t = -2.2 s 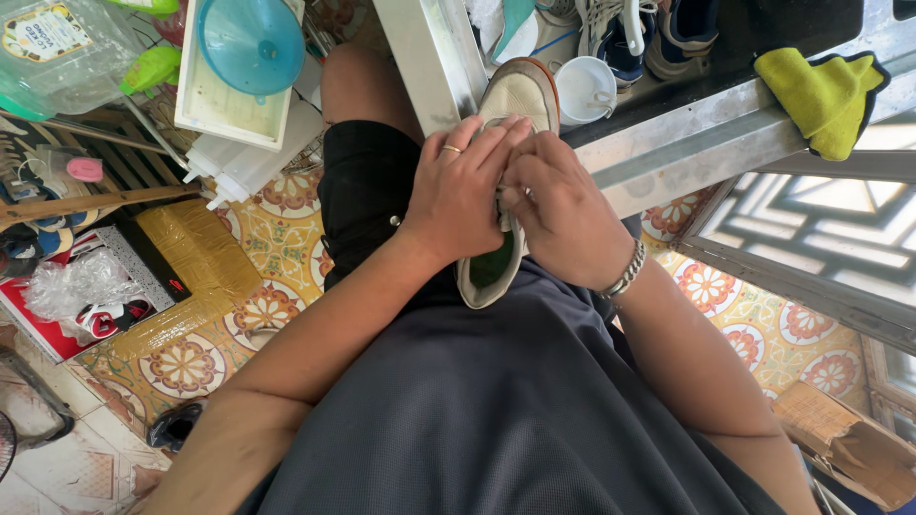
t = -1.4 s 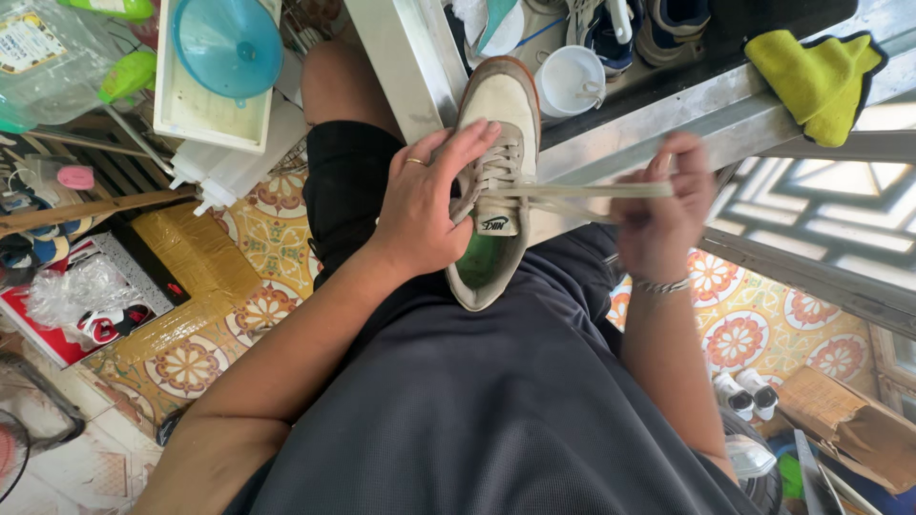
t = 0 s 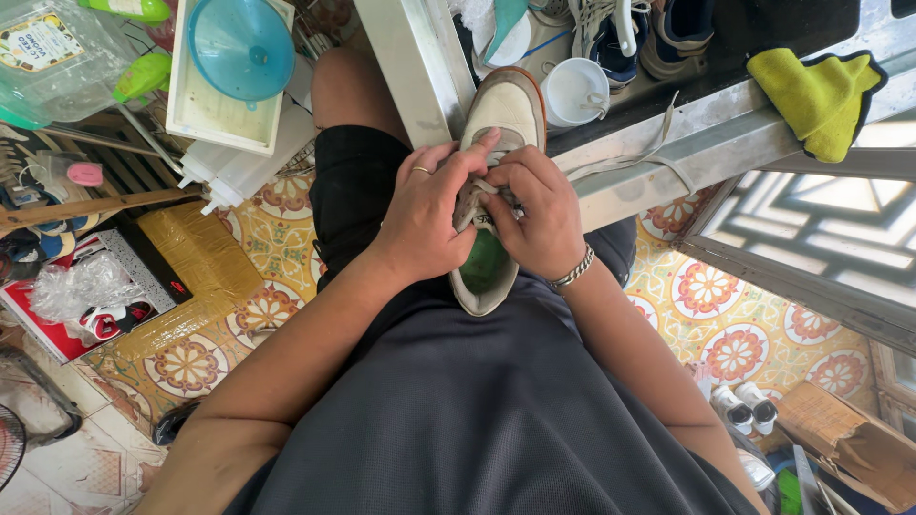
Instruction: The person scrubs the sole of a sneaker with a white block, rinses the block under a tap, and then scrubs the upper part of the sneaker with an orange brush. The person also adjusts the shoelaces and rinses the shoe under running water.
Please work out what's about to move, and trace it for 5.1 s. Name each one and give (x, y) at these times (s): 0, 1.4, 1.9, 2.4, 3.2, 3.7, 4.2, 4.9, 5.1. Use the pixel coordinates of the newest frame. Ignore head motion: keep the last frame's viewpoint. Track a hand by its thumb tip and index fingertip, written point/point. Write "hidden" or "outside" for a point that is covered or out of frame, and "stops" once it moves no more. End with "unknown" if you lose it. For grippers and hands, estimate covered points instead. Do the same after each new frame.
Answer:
cream sneaker with black swoosh and gum sole: (494, 189) (475, 190) (481, 189) (480, 189) (485, 196) stops
beige flat shoelace: (494, 183) (364, 151) (330, 143) (458, 168) (584, 179) (600, 158) (582, 167) (442, 164) (392, 143)
left hand: (470, 217)/(490, 137) (246, 55)/(251, 84) (281, 116)/(248, 106) (481, 199)/(504, 114) (471, 208)/(502, 129) (463, 206)/(471, 123) (465, 212)/(474, 131) (397, 133)/(388, 144) (299, 79)/(294, 74)
right hand: (487, 197)/(494, 182) (495, 216)/(524, 157) (488, 197)/(505, 162) (483, 169)/(488, 172) (693, 138)/(704, 195) (761, 138)/(775, 131) (475, 180)/(478, 172) (502, 151)/(506, 180) (493, 160)/(502, 179)

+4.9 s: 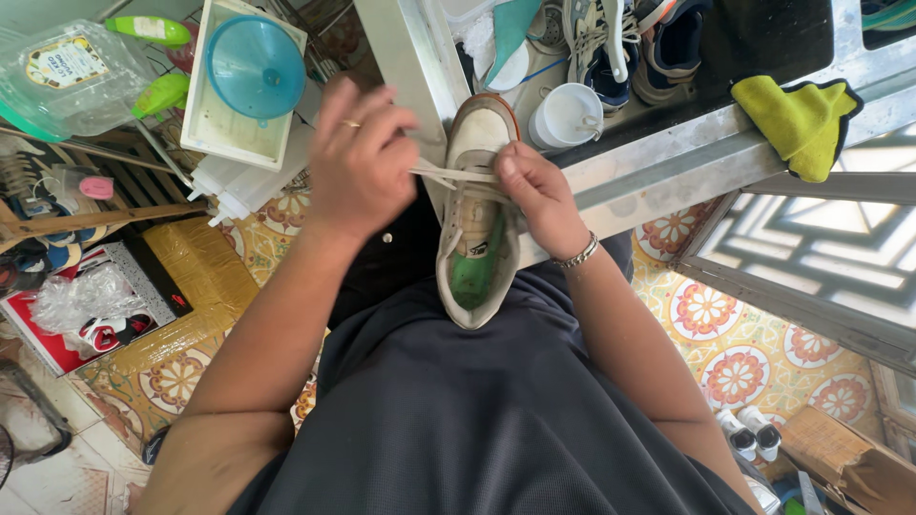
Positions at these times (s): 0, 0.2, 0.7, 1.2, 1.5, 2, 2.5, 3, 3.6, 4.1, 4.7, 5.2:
cream sneaker with black swoosh and gum sole: (479, 209) (481, 207) (482, 206) (487, 204) (490, 217) (489, 218) (489, 215) (482, 211) (492, 216) (491, 219) (512, 100) (566, 124)
beige flat shoelace: (447, 175) (399, 155) (337, 154) (432, 178) (480, 173) (640, 187) (581, 184) (513, 181) (633, 231) (686, 303) (681, 302) (677, 302)
left hand: (404, 145)/(396, 156) (314, 94)/(310, 89) (167, 120)/(163, 129) (477, 195)/(490, 121) (491, 221)/(516, 146) (485, 216)/(512, 153) (472, 205)/(489, 174) (469, 205)/(482, 100) (478, 206)/(504, 127) (475, 204)/(504, 130) (611, 205)/(657, 175) (647, 285)/(628, 293)
right hand: (504, 163)/(507, 191) (495, 171)/(504, 191) (508, 166)/(493, 177) (491, 173)/(496, 167) (532, 189)/(566, 200) (904, 196)/(880, 210) unknown

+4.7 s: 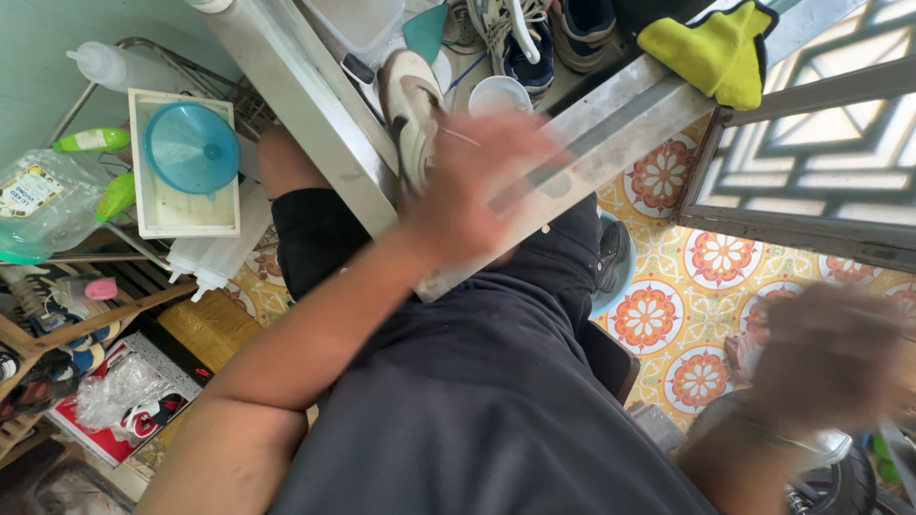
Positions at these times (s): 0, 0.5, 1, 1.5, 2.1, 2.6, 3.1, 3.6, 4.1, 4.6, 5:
cream sneaker with black swoosh and gum sole: (415, 122) (473, 128) (473, 128) (440, 98) (373, 72) (356, 128) (356, 126) (336, 129) (332, 148) (386, 158) (418, 160)
beige flat shoelace: (636, 265) (634, 265) (600, 211) (559, 51) (522, 80) (501, 96) (501, 96) hidden hidden hidden hidden
orange scrub brush: outside outside outside outside outside outside outside (483, 107) (490, 100) (504, 85) (438, 159)
left hand: (515, 201)/(541, 163) (574, 265)/(563, 276) (556, 217)/(563, 208) (476, 158)/(487, 122) (364, 206)/(357, 186) (375, 210)/(334, 190) (338, 169)/(328, 174) (288, 144)/(331, 135) (303, 150)/(341, 138) (369, 174)/(399, 149) (384, 159)/(429, 144)
right hand: (821, 314)/(762, 331) (753, 237)/(783, 217) (658, 217)/(616, 200) (562, 43)/(548, 65) (454, 67)/(454, 66) outside outside (491, 118)/(483, 103) (491, 127)/(484, 118) (503, 109)/(503, 40) (444, 182)/(428, 129)

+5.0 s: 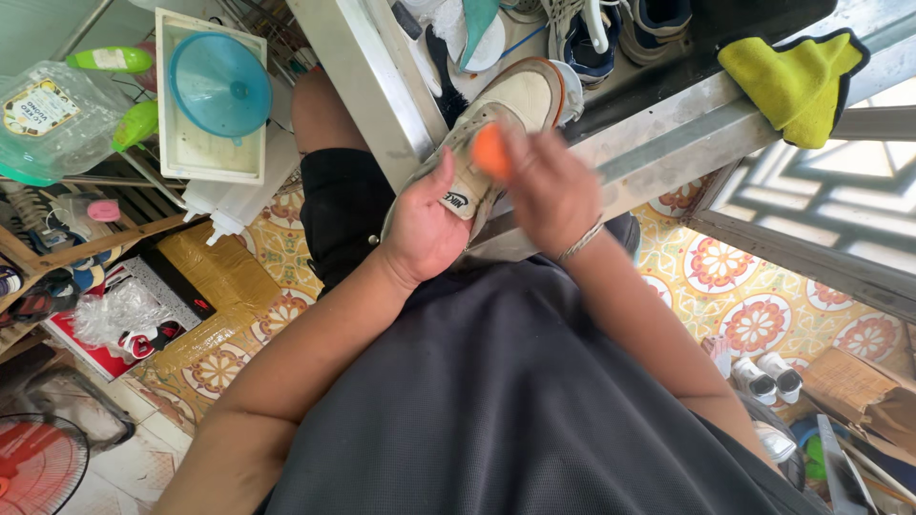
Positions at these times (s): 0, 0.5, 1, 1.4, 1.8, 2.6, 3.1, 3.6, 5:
cream sneaker with black swoosh and gum sole: (479, 154) (485, 155) (488, 148) (491, 149) (492, 150) (492, 153) (486, 157) (491, 164) (495, 181)
orange scrub brush: (494, 150) (513, 152) (464, 214) (492, 202) (533, 153) (504, 164) (494, 171) (532, 132) (527, 163)
left hand: (442, 147)/(491, 135) (438, 143)/(495, 133) (440, 136)/(499, 129) (441, 136)/(505, 133) (446, 137)/(508, 131) (479, 179)/(508, 139) (495, 210)/(511, 144) (497, 223)/(510, 147) (498, 207)/(510, 177)
right hand: (500, 179)/(499, 124) (508, 184)/(500, 132) (504, 198)/(488, 169) (504, 210)/(487, 173) (520, 187)/(509, 149) (517, 172)/(526, 114) (515, 181)/(512, 126) (518, 178)/(518, 118) (519, 190)/(521, 138)

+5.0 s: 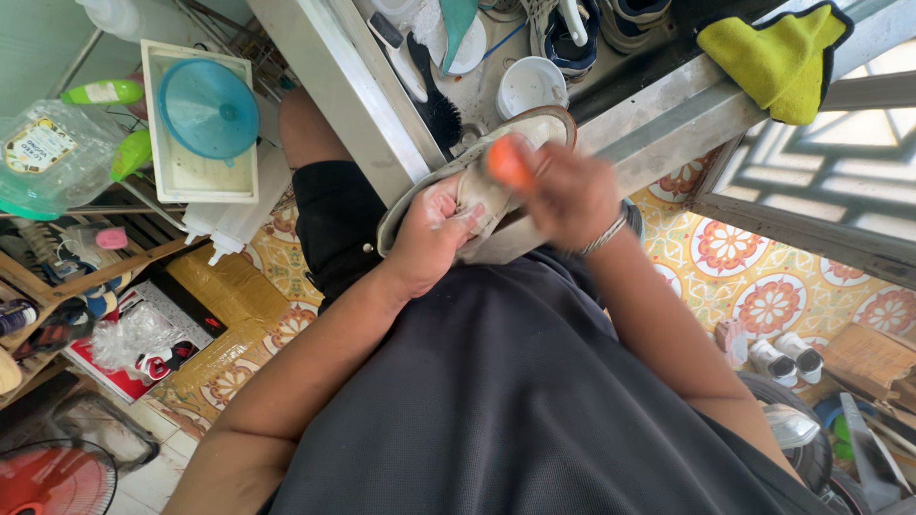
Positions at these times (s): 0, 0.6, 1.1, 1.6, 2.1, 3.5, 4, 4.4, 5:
cream sneaker with black swoosh and gum sole: (477, 186) (481, 187) (480, 183) (482, 191) (485, 191) (489, 186) (458, 152) (451, 153) (471, 169)
orange scrub brush: (510, 164) (506, 185) (483, 216) (508, 189) (539, 162) (542, 165) (553, 33) (570, 58) (604, 109)
left hand: (484, 211)/(495, 179) (489, 220)/(500, 182) (486, 224)/(502, 176) (486, 226)/(505, 185) (491, 224)/(506, 169) (484, 226)/(491, 158) (443, 200)/(440, 147) (429, 177)/(439, 143) (518, 203)/(525, 160)
right hand: (503, 193)/(499, 141) (507, 211)/(496, 165) (510, 210)/(495, 169) (519, 207)/(507, 167) (520, 199)/(515, 159) (522, 201)/(514, 155) (561, 61)/(567, 17) (524, 105)/(525, 90) (593, 128)/(626, 70)

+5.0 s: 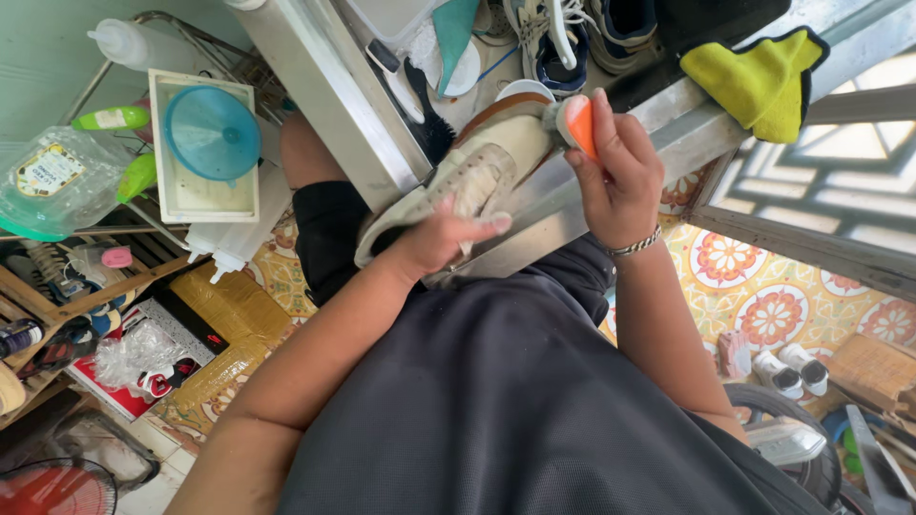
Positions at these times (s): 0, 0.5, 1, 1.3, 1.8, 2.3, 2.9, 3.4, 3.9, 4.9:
cream sneaker with black swoosh and gum sole: (455, 186) (446, 194) (454, 192) (452, 195) (450, 199) (449, 192) (452, 190) (447, 186) (442, 191) (449, 205)
orange scrub brush: (577, 124) (562, 132) (502, 181) (498, 182) (564, 146) (501, 179) (502, 171) (581, 133) (506, 162) (587, 116)
left hand: (501, 217)/(508, 175) (520, 238)/(503, 175) (530, 246)/(511, 177) (528, 247)/(508, 179) (530, 249)/(513, 172) (526, 251)/(510, 175) (529, 249)/(515, 170) (516, 247)/(509, 163) (479, 236)/(487, 188) (468, 222)/(479, 186)
right hand: (568, 143)/(594, 88) (547, 166)/(549, 118) (529, 187)/(526, 145) (530, 188)/(527, 144) (549, 171)/(552, 123) (527, 190)/(523, 146) (524, 186)/(525, 142) (555, 161)/(573, 117) (527, 173)/(541, 119) (577, 142)/(598, 98)

